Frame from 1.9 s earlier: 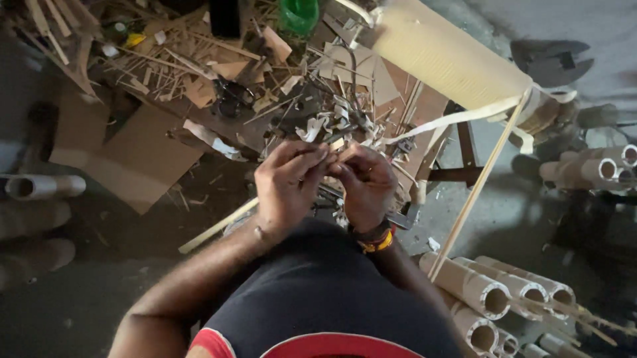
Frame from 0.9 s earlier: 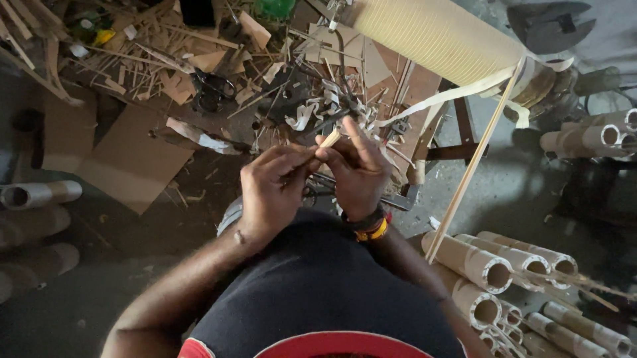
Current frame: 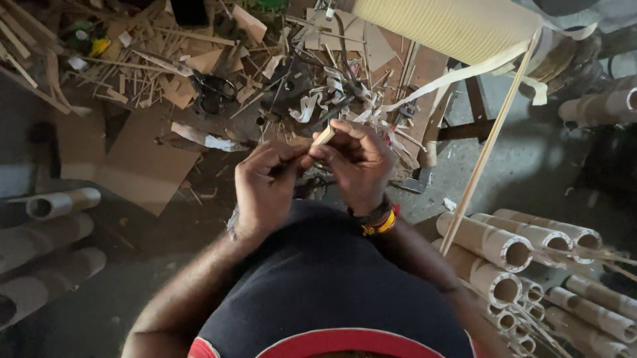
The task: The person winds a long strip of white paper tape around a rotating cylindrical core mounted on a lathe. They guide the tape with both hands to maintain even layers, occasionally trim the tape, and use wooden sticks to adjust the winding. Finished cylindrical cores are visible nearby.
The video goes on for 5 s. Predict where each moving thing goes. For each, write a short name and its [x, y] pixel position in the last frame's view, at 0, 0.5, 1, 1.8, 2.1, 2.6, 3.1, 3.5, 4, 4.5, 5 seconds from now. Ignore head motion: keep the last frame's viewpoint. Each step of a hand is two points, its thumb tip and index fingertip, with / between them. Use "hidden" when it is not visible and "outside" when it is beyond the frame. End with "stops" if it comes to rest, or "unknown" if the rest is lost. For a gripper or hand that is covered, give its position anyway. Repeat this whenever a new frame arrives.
bundle of thin tan strips: [311, 151] [311, 154] [311, 154] [159, 178] [135, 156] [206, 93] [215, 121] [109, 90] [270, 155] [386, 165] [405, 102]
left hand: [299, 158]/[303, 148] [301, 161]/[305, 151] [302, 162]/[306, 149] [273, 177]/[276, 167] [252, 174]/[249, 152] [215, 125]/[211, 119] [230, 125]/[229, 105] [203, 117]/[211, 116] [341, 173]/[363, 150] [417, 154]/[426, 141] [410, 110]/[421, 98]
right hand: [321, 148]/[333, 121] [323, 150]/[336, 127] [322, 150]/[335, 126] [296, 164]/[281, 154] [282, 157]/[279, 160] [225, 127]/[216, 118] [219, 124]/[217, 115] [242, 145]/[242, 136] [375, 171]/[368, 165] [447, 154]/[464, 134] [454, 95]/[467, 83]

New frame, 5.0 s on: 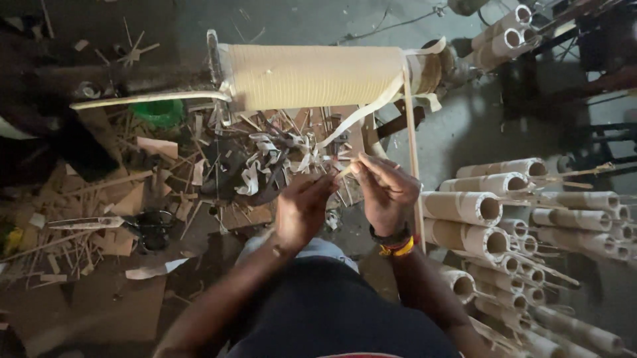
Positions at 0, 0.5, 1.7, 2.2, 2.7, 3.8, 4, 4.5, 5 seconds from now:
bundle of thin tan strips: [320, 187] [234, 133] [356, 106] [346, 121] [315, 132] [153, 238] [85, 298] outside outside
left hand: [329, 188]/[333, 177] [298, 182]/[305, 167] [337, 141]/[338, 134] [328, 143]/[328, 137] [303, 147]/[303, 142] [186, 236]/[199, 225] [116, 290]/[120, 275] [154, 344]/[144, 322] [87, 352]/[88, 346]
right hand: [357, 167]/[361, 155] [321, 184]/[317, 176] [390, 72]/[391, 46] [401, 62]/[397, 52] [396, 49]/[403, 24] [231, 198]/[191, 174] [209, 242]/[201, 237] [164, 313]/[153, 314] [143, 234]/[131, 217]

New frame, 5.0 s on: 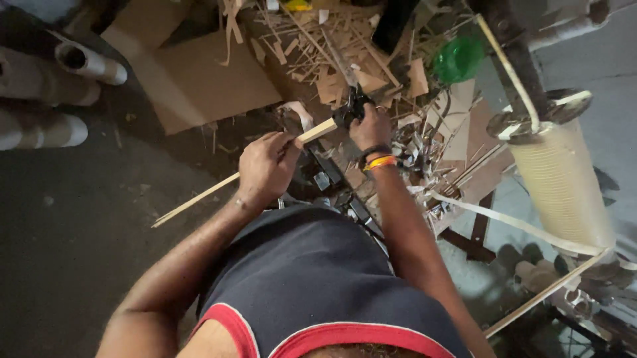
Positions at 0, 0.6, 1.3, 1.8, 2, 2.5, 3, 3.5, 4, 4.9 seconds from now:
bundle of thin tan strips: [249, 171] [263, 143] [308, 128] [290, 124] [285, 124] [292, 126] [289, 119] [306, 129] [309, 127] [309, 100]
large black-handled scissors: [353, 87] [383, 160] [396, 161] [386, 164] [389, 164] [391, 156] [386, 158] [381, 167] [386, 161] [353, 103]
left hand: [299, 143]/[295, 138] [318, 119]/[311, 111] [381, 134]/[374, 133] [373, 141]/[366, 139] [379, 145]/[377, 133] [380, 134]/[385, 124] [383, 143]/[381, 134] [385, 154]/[395, 143] [394, 147]/[397, 135] [326, 94]/[326, 85]
right hand: [351, 113]/[363, 96] [392, 193]/[369, 186] [398, 243]/[376, 189] [366, 216]/[366, 189] [370, 220]/[368, 190] [389, 233]/[365, 175] [361, 213]/[363, 184] [364, 226]/[365, 188] [363, 219]/[362, 193] [338, 121]/[354, 120]

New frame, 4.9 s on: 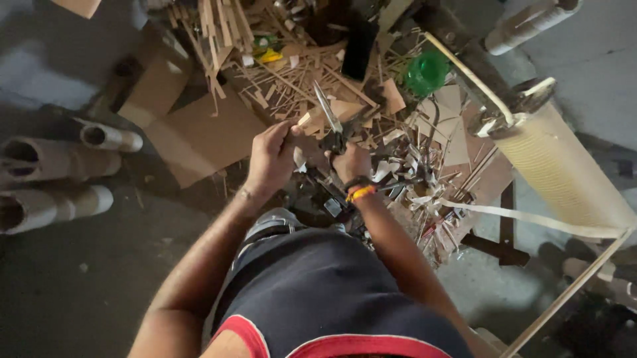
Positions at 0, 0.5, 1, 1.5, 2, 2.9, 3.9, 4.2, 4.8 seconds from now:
bundle of thin tan strips: [284, 137] [355, 164] [406, 189] [422, 207] [379, 188] [371, 130] [533, 217] [556, 227] [551, 179]
left hand: [297, 129]/[297, 122] [359, 164]/[362, 161] [412, 186]/[421, 179] [469, 188]/[468, 183] [407, 159]/[402, 153] [392, 122]/[390, 112] [592, 234]/[594, 229] [589, 261]/[600, 262] [564, 251]/[576, 250]
right hand: [324, 150]/[340, 146] [385, 159]/[385, 151] [435, 186]/[447, 176] [471, 179]/[480, 168] [411, 119]/[447, 89] [445, 77]/[448, 83] [609, 234]/[602, 233] [607, 268]/[609, 264] [580, 273]/[570, 274]

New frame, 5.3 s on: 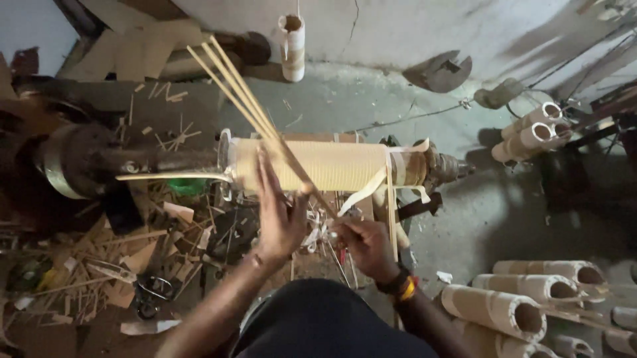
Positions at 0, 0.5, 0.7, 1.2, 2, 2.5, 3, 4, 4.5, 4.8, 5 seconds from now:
bundle of thin tan strips: [274, 137] [294, 139] [322, 171] [310, 189] [267, 213] [199, 234] [224, 239] [269, 230] [270, 236] [256, 238] [231, 247]
left hand: [304, 193]/[264, 164] [293, 168]/[294, 173] [309, 192]/[308, 199] [300, 201]/[298, 202] [275, 212]/[281, 201] [252, 239]/[253, 215] [263, 227]/[266, 222] [278, 232]/[284, 223] [283, 234]/[288, 223] [270, 235]/[279, 227] [254, 242]/[258, 233]
right hand: [339, 228]/[336, 228] [316, 209]/[311, 199] [337, 167]/[324, 154] [344, 156]/[337, 149] [338, 173]/[342, 157] [313, 193]/[319, 183] [326, 202]/[331, 198] [333, 194]/[336, 174] [326, 195]/[335, 172] [337, 192]/[335, 186] [331, 188]/[330, 190]

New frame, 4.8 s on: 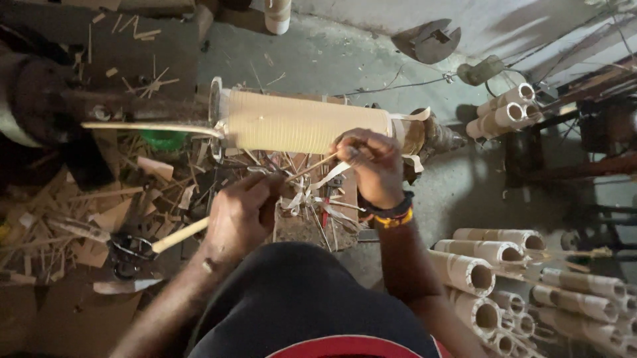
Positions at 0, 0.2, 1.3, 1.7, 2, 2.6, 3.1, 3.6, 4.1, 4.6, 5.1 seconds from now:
bundle of thin tan strips: [259, 195] [229, 204] [56, 295] [65, 263] [108, 235] [244, 197] [370, 193] [464, 163] [505, 177] [423, 203] [367, 212]
left hand: [273, 192]/[283, 185] [255, 200]/[261, 190] [65, 290]/[64, 282] [76, 255]/[73, 248] [116, 225]/[115, 212] [258, 192]/[260, 185] [368, 191]/[373, 193] [458, 165]/[463, 150] [506, 182]/[508, 169] [419, 192]/[416, 191] [344, 170]/[339, 157]
right hand: [347, 151]/[345, 144] [339, 146]/[339, 148] [146, 150]/[156, 122] [154, 143]/[160, 139] [178, 170]/[173, 163] [316, 161]/[313, 154] [413, 155]/[399, 149] [512, 127]/[524, 123] [533, 137]/[523, 135] [433, 160]/[427, 158] [381, 170]/[376, 168]

